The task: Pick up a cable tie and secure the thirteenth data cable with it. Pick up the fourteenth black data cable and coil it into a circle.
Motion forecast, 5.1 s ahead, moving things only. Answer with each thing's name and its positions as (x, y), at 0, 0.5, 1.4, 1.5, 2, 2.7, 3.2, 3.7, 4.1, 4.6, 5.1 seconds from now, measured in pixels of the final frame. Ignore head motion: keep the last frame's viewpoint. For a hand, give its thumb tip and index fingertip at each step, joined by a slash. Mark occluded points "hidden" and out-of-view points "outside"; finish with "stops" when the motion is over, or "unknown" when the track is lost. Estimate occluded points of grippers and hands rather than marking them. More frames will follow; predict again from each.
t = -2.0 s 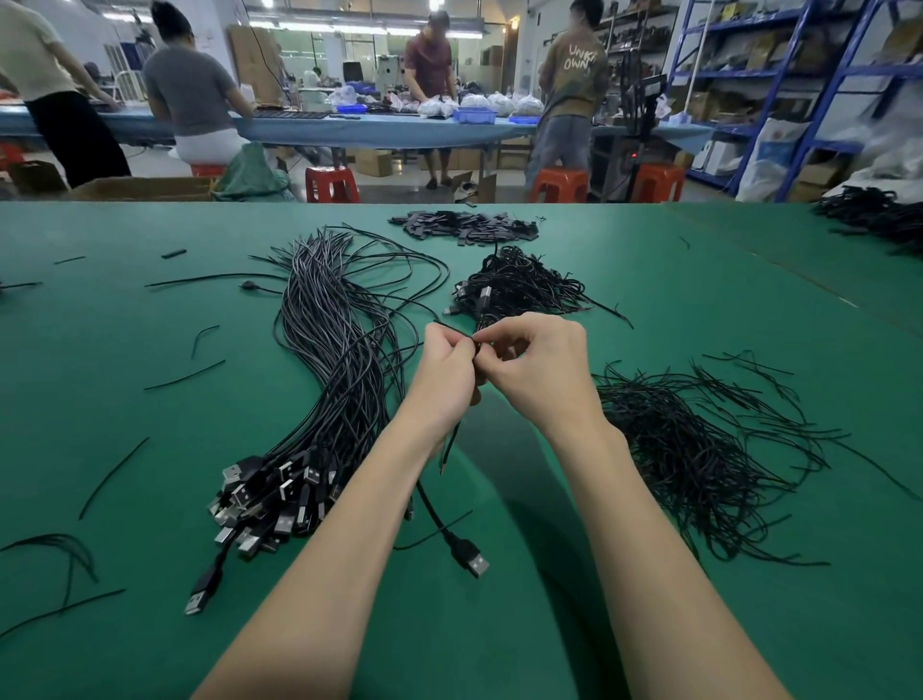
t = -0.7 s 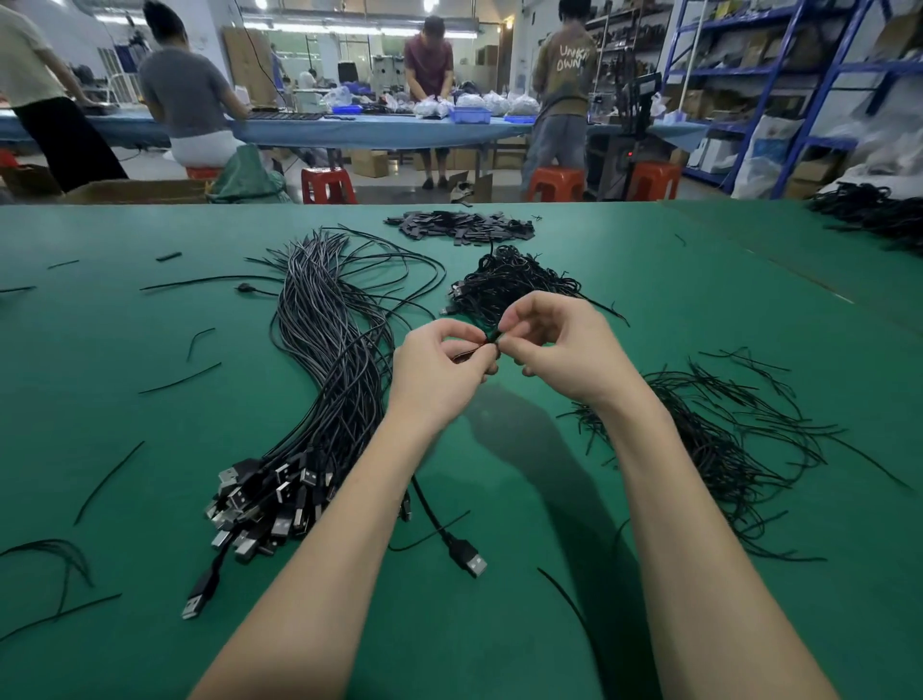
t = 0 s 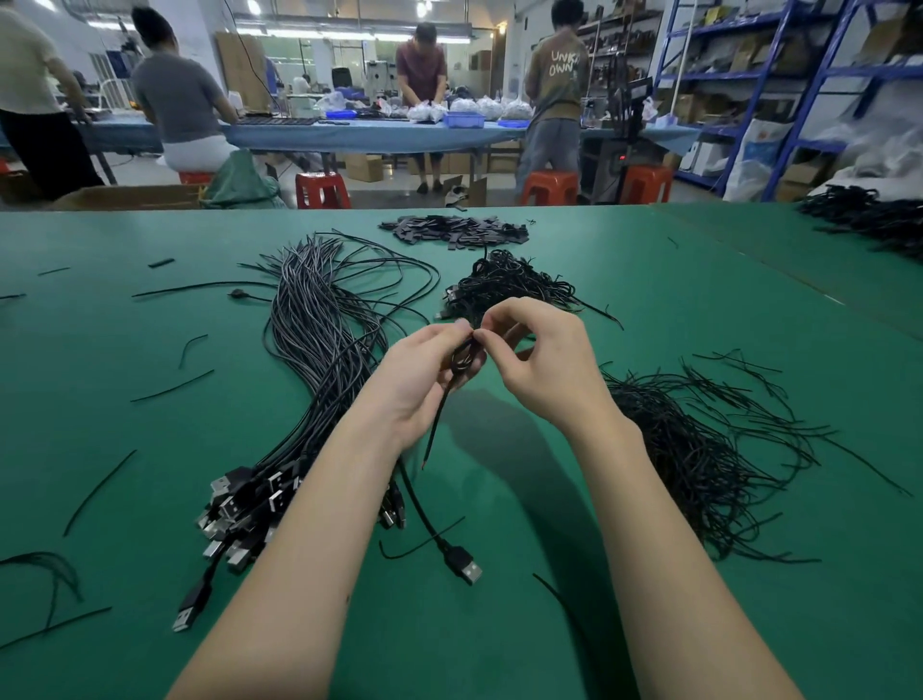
black USB data cable: (461, 358) (446, 340) (442, 342) (441, 343) (437, 342) (435, 350) (441, 359) (458, 370) (459, 316) (491, 324) (490, 320)
black cable tie: (472, 335) (456, 328) (456, 321) (455, 321) (454, 328) (448, 334) (457, 344) (471, 347) hidden hidden hidden
left hand: (468, 325)/(476, 332) (461, 325)/(451, 314) (457, 322)/(453, 327) (455, 322)/(453, 328) (450, 326)/(442, 327) (450, 328)/(440, 322) (457, 341)/(451, 347) (463, 338)/(451, 343) (462, 310)/(452, 310) (483, 303)/(470, 307) (489, 326)/(481, 330)
right hand: (483, 333)/(486, 335) (474, 332)/(480, 319) (469, 330)/(465, 318) (468, 322)/(465, 318) (472, 348)/(466, 325) (453, 344)/(455, 346) (469, 346)/(469, 345) (480, 342)/(474, 353) (564, 352)/(532, 367) (532, 345)/(501, 376) (518, 348)/(491, 384)

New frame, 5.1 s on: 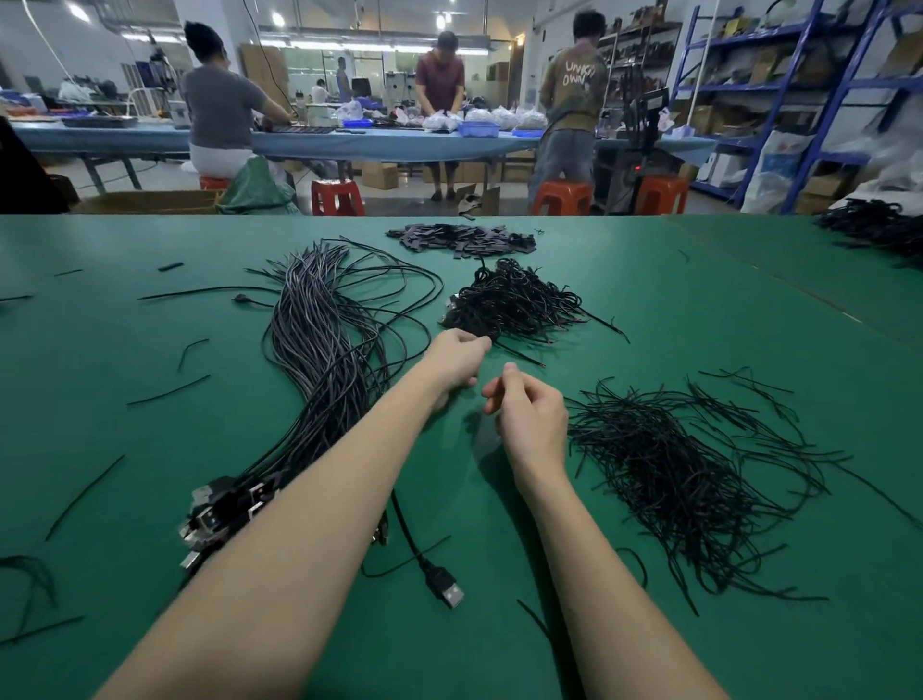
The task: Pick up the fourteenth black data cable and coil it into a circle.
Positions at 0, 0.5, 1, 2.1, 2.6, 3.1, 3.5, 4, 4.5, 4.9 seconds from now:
black USB data cable: (408, 538) (408, 538) (432, 527) (478, 416) (477, 409) (435, 378) (428, 399) (428, 380) (411, 353) (443, 394)
left hand: (486, 338)/(479, 341) (444, 382)/(462, 396) (435, 365)/(459, 396) (428, 336)/(435, 348) (415, 310)/(404, 333) (421, 323)/(466, 316) (465, 358)/(495, 395) (455, 333)/(477, 367) (416, 309)/(453, 308) (457, 366)/(478, 408)
right hand: (512, 362)/(484, 398) (412, 463)/(444, 462) (393, 488)/(409, 451) (458, 384)/(460, 401) (502, 413)/(499, 410) (454, 402)/(451, 396) (493, 375)/(500, 362) (462, 328)/(450, 358) (431, 393)/(446, 443) (496, 369)/(494, 367)

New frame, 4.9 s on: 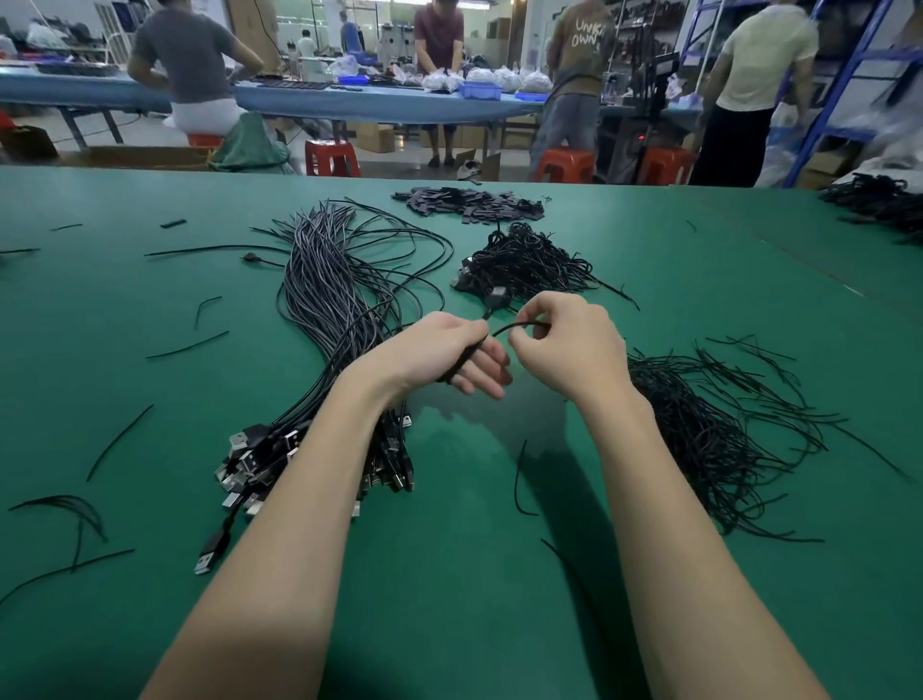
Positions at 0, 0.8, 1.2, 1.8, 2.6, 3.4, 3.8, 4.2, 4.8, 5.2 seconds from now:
black USB data cable: (469, 351) (493, 336) (497, 297) (500, 306) (508, 327) (504, 338) (486, 342) (485, 335) (512, 375) (521, 364)
black cable tie: hidden hidden hidden hidden (537, 323) (557, 352) (492, 317) (484, 332) (521, 362) (515, 354)
left hand: (480, 326)/(499, 367) (472, 287)/(469, 308) (498, 284)/(503, 310) (494, 314)/(511, 314) (492, 320)/(495, 327) (485, 339)/(487, 340) (474, 338)/(474, 334) (469, 323)/(472, 334) (513, 363)/(504, 369) (507, 363)/(509, 369)
right hand: (517, 329)/(515, 327) (495, 325)/(477, 323) (511, 300)/(504, 301) (515, 309)/(514, 299) (546, 318)/(540, 324) (562, 324)/(554, 319) (505, 322)/(512, 319) (498, 334)/(501, 333) (526, 378)/(527, 376) (519, 346)/(517, 349)

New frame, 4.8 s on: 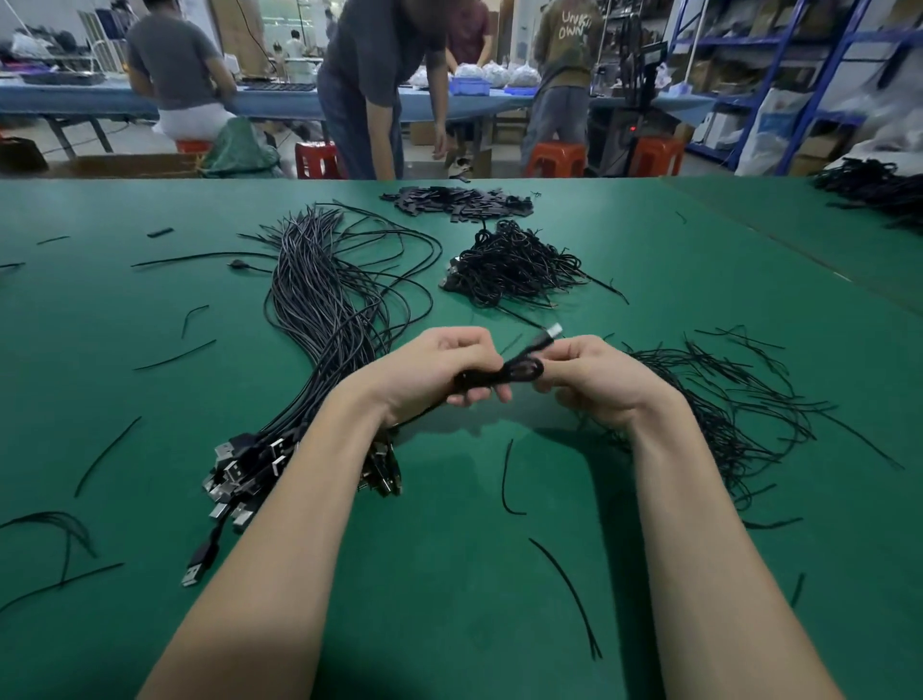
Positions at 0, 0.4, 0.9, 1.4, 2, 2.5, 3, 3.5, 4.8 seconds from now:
black USB data cable: (499, 374) (508, 363) (473, 344) (473, 344) (489, 309) (456, 324) (451, 338) stops
black cable tie: (508, 361) (503, 353) (490, 334) (489, 327) (492, 318) (469, 310) (463, 330) (469, 334) (468, 327)
left hand: (499, 362)/(489, 368) (494, 362)/(497, 368) (489, 340)/(480, 338) (484, 343)/(485, 335) (487, 320)/(475, 300) (464, 309)/(448, 305) (461, 322)/(447, 322) (467, 329)/(451, 327) (464, 319)/(448, 321)
right hand: (513, 377)/(514, 375) (506, 344)/(504, 348) (503, 342)/(496, 340) (490, 324)/(495, 332) (488, 325)/(487, 328) (476, 313)/(474, 319) (467, 331)/(469, 332) (470, 335)/(477, 335) (477, 329)/(477, 332)

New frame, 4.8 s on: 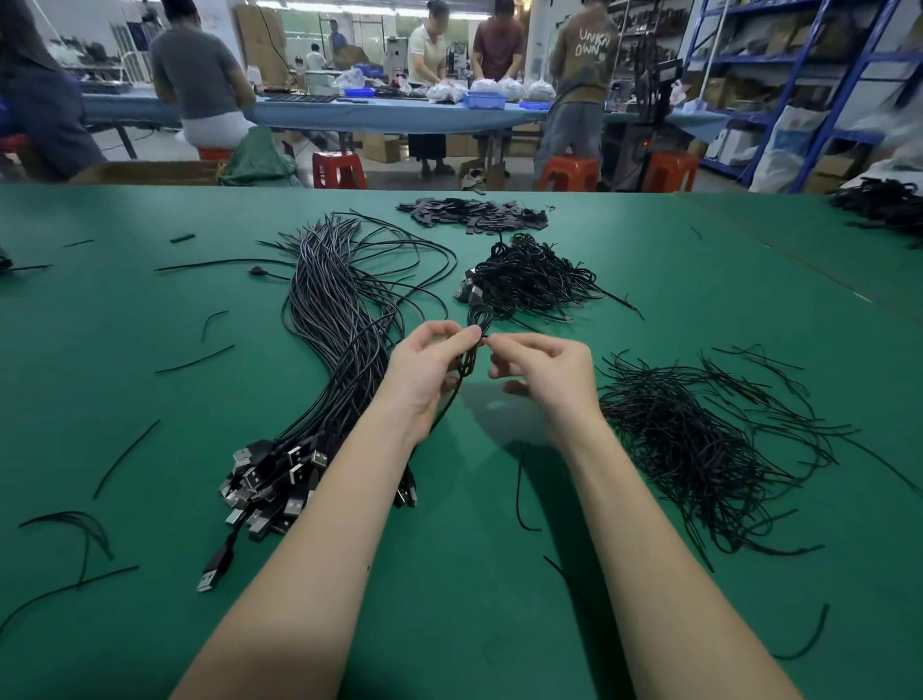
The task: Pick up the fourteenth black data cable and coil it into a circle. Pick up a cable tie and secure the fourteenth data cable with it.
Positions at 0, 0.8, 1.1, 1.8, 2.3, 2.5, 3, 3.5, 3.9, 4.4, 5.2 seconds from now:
black USB data cable: (470, 351) (503, 307) (512, 307) hidden hidden hidden hidden hidden hidden hidden hidden
black USB data cable: hidden hidden hidden hidden hidden (396, 387) (447, 332) (470, 351) (480, 399) (496, 384) (490, 394)
left hand: (479, 332)/(464, 333) (499, 299)/(500, 297) (497, 299)/(492, 292) (488, 376)/(492, 387) unknown
right hand: (493, 342)/(493, 345) (548, 342)/(521, 367) (542, 340)/(515, 368) (505, 359)/(495, 378) (417, 364)/(429, 362) (402, 383)/(419, 374) (491, 312)/(458, 301) (491, 368)/(482, 370) (509, 415)/(501, 399) (547, 365)/(543, 367) (544, 374)/(540, 369)

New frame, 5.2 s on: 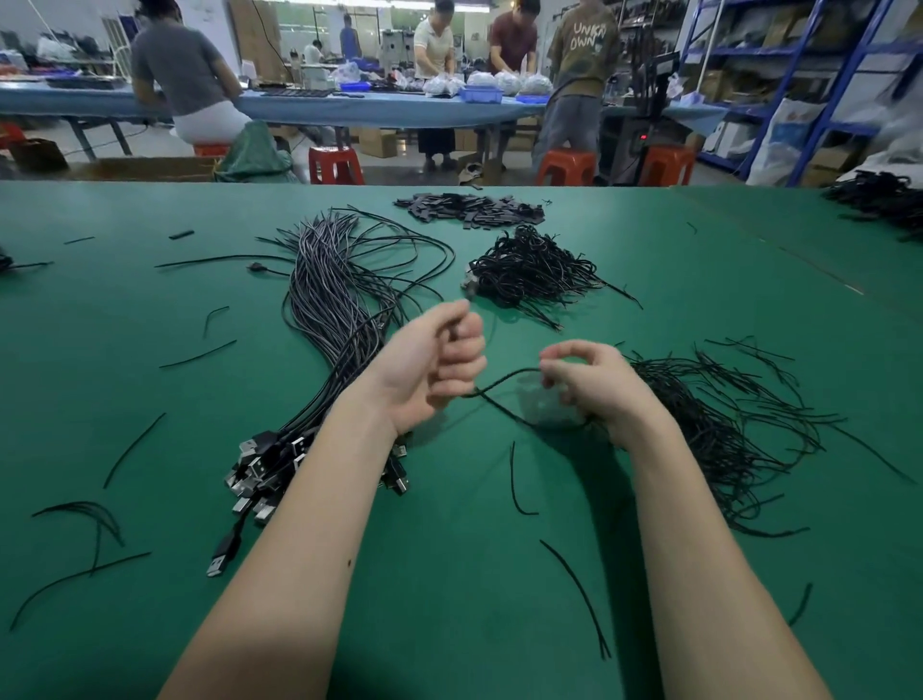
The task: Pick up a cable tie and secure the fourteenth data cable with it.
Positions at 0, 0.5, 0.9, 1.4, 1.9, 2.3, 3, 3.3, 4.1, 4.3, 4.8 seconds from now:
black USB data cable: (490, 387) (448, 331) (462, 377) (431, 319) (451, 345) (452, 345) (467, 340) (473, 343) (482, 314) (504, 333) (510, 347)
left hand: (467, 306)/(460, 335) (436, 284)/(485, 280) (488, 339)/(514, 384) (425, 275)/(477, 277) (440, 310)/(481, 329) (442, 314)/(479, 346) (445, 298)/(436, 326) (453, 296)/(459, 336) (478, 331)/(489, 346) (493, 342)/(502, 357) (493, 346)/(489, 355)
right hand: (542, 367)/(538, 362) (493, 440)/(484, 439) (527, 334)/(508, 340) (493, 419)/(473, 432) (498, 357)/(463, 363) (494, 338)/(475, 332) (480, 339)/(467, 342) (488, 339)/(486, 339) (484, 316)/(482, 300) (487, 314)/(493, 313) (530, 315)/(521, 337)

